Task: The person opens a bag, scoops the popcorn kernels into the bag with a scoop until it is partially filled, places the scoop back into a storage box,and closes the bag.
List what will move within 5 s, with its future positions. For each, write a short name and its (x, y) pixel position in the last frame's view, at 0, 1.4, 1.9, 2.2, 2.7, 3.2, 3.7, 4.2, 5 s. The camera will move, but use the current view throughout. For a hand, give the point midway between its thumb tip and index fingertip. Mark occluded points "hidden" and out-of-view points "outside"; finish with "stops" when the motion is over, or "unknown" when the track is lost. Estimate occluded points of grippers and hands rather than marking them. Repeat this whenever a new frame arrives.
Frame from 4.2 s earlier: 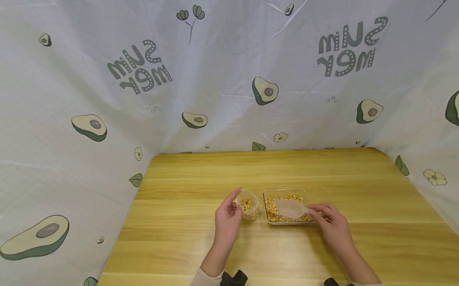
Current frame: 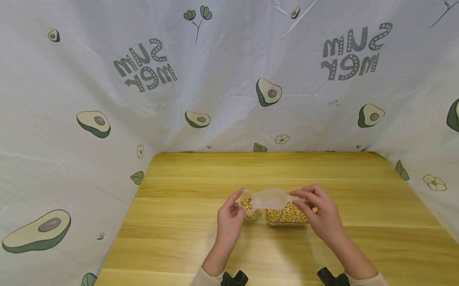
translucent plastic scoop: (275, 199) (295, 203) (292, 208) (292, 208) (292, 208) (292, 208) (293, 203) (295, 199) (298, 198)
clear rectangular storage box of kernels: (288, 210) (288, 210) (288, 210) (288, 210) (288, 210) (288, 209) (291, 205) (293, 200) (293, 199)
right hand: (303, 200) (324, 205) (320, 208) (319, 208) (318, 206) (317, 205) (320, 201) (322, 196) (334, 192)

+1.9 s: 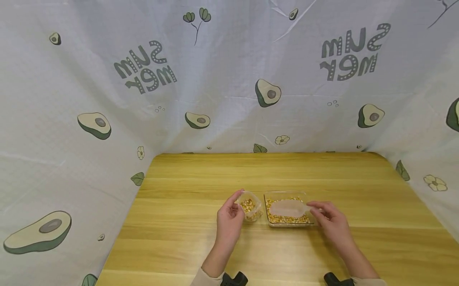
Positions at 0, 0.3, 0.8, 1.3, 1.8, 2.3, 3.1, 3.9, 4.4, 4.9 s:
translucent plastic scoop: (292, 208) (292, 209) (291, 208) (292, 208) (293, 203) (294, 199) stops
clear rectangular storage box of kernels: (288, 210) (288, 210) (288, 210) (288, 209) (290, 205) (292, 200) stops
right hand: (320, 209) (319, 208) (318, 206) (317, 206) (320, 201) (322, 197) (334, 192) (291, 197) (268, 203) (267, 203)

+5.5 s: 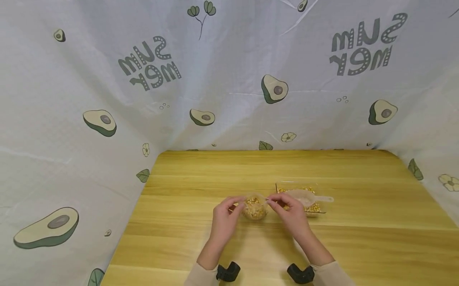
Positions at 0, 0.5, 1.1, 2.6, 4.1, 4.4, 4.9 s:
left hand: (254, 202) (255, 197) (256, 197) (256, 198) (263, 198) stops
right hand: (276, 202) (281, 197) (274, 196) (263, 198) (275, 199) stops

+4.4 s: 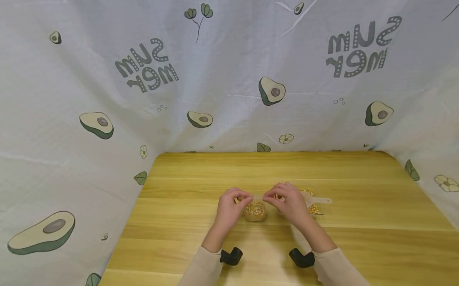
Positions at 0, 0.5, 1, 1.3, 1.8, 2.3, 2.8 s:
left hand: (262, 199) (262, 199) (264, 199) (263, 198) (259, 196) (251, 198) (252, 197)

